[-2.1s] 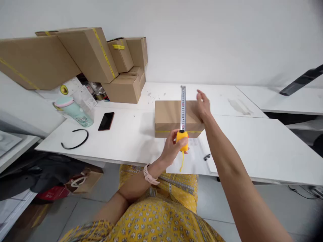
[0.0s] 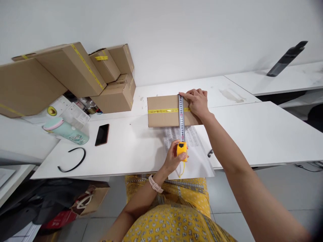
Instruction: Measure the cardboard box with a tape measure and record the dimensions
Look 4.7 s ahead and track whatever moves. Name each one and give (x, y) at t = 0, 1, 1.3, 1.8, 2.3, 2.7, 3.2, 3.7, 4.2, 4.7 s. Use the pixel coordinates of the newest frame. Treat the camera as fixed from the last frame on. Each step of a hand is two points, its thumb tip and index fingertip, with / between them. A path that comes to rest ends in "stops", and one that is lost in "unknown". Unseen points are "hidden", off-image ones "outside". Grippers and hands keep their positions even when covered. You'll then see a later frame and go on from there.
cardboard box with yellow tape stripe: (174, 111) (174, 126) (177, 122) (178, 117) stops
yellow tape measure: (182, 151) (174, 174) (174, 175) (174, 182) (164, 163) (156, 150) (153, 150) stops
black and clear pen: (210, 153) (210, 153) (210, 153) (210, 153) (210, 153) (215, 149) (212, 160) (191, 147) (190, 145) (189, 146)
left hand: (187, 153)/(181, 143) (179, 187)/(175, 164) (179, 188)/(176, 166) (179, 196)/(178, 171) (169, 172)/(161, 148) (156, 154)/(157, 142) (186, 175)/(183, 158) stops
right hand: (188, 97)/(179, 93) (187, 123)/(193, 113) (189, 130)/(197, 120) (216, 124)/(209, 126) (202, 148)/(199, 147) (214, 143)/(217, 139) (203, 154)/(205, 156) (180, 143)/(183, 149) (180, 145)/(185, 148) (180, 146)/(184, 149)

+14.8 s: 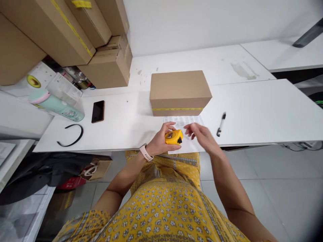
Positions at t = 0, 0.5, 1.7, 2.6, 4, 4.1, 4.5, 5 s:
cardboard box with yellow tape stripe: (180, 93) (180, 93) (180, 93) (180, 93) (177, 94) (178, 91) (177, 87) (176, 86)
yellow tape measure: (174, 137) (157, 108) (138, 86) (182, 112) (141, 103) (141, 100) (177, 126) (182, 130)
left hand: (179, 147)/(174, 125) (160, 105)/(158, 97) (145, 77)/(144, 83) (190, 100)/(188, 109) (145, 100)/(143, 97) (145, 95)/(143, 93) (181, 127)/(176, 118) (190, 130)/(183, 123)
right hand: (194, 123)/(188, 129) (210, 91)/(211, 102) (200, 80)/(204, 88) (182, 66)/(184, 73) (202, 77)/(203, 76) (202, 69)/(204, 74) (198, 65)/(193, 68) (192, 67)/(182, 64)

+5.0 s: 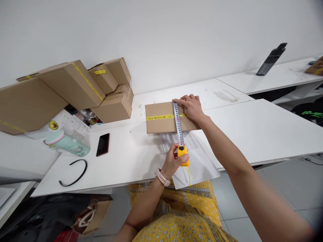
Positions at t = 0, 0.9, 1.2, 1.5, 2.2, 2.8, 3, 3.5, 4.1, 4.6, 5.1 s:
cardboard box with yellow tape stripe: (172, 117) (172, 118) (171, 129) (172, 127) (173, 120) stops
yellow tape measure: (183, 155) (182, 168) (182, 180) (183, 180) (182, 183) (157, 158) (156, 156) (153, 155) stops
black and clear pen: (221, 154) (221, 154) (221, 154) (221, 154) (221, 154) (221, 154) (220, 147) (208, 156) (197, 153) stops
left hand: (189, 155)/(183, 148) (191, 178)/(182, 158) (190, 194)/(185, 171) (191, 196)/(186, 172) (191, 198)/(185, 168) (159, 165)/(157, 149) (156, 160)/(157, 148) (197, 182)/(191, 163) (194, 182)/(189, 163) (194, 182)/(189, 163) unknown
right hand: (181, 102)/(173, 100) (175, 106)/(176, 102) (176, 124)/(178, 116) (179, 135)/(179, 130) (207, 136)/(202, 135) (218, 141)/(228, 143) (218, 142)/(223, 141) (203, 151)/(204, 150) (181, 149)/(185, 150) (183, 151)/(188, 154) (182, 151)/(189, 155)

